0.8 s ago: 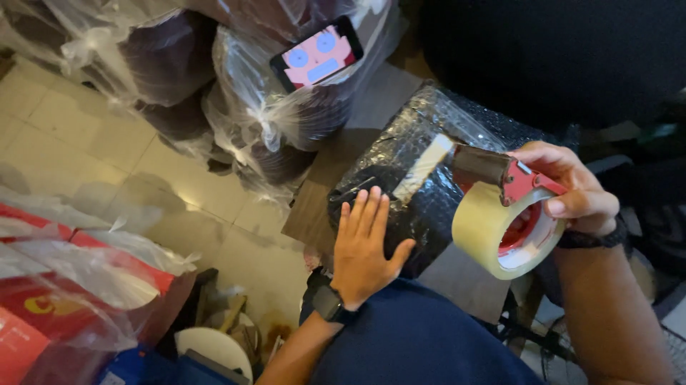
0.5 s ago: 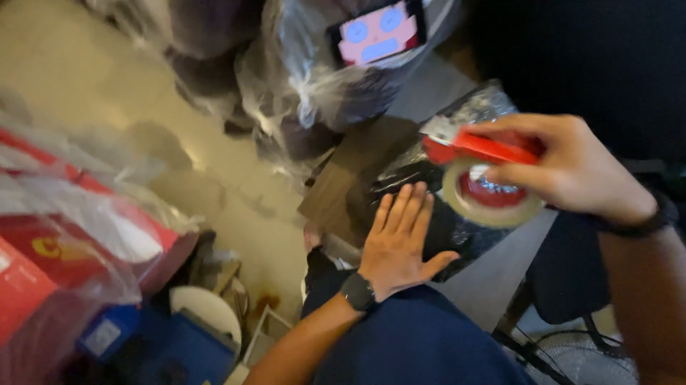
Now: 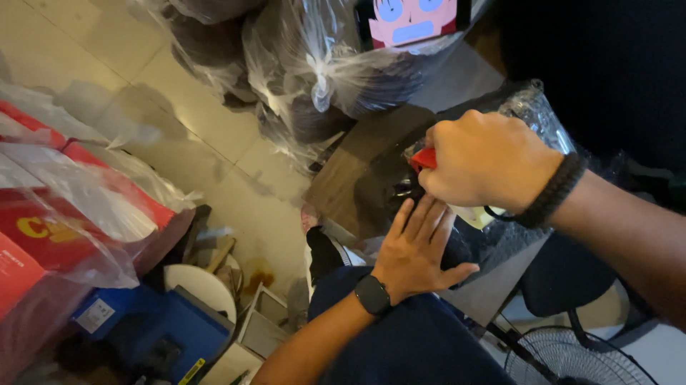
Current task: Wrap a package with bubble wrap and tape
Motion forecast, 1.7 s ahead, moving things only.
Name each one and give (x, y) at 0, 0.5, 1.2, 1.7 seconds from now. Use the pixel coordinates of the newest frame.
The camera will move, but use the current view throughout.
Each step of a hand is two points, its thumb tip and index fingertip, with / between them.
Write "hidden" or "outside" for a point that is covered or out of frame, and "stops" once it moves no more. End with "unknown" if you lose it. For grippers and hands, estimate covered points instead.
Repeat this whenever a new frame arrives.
red tape dispenser with clear tape roll: (450, 182) (629, 305) (525, 278) (500, 269)
left hand: (478, 265)/(453, 206) (482, 265)/(458, 203) (483, 252)/(485, 238) (433, 210)/(453, 229)
right hand: (423, 175)/(431, 151) (612, 323)/(594, 252) (534, 324)/(526, 276) (503, 321)/(500, 271)

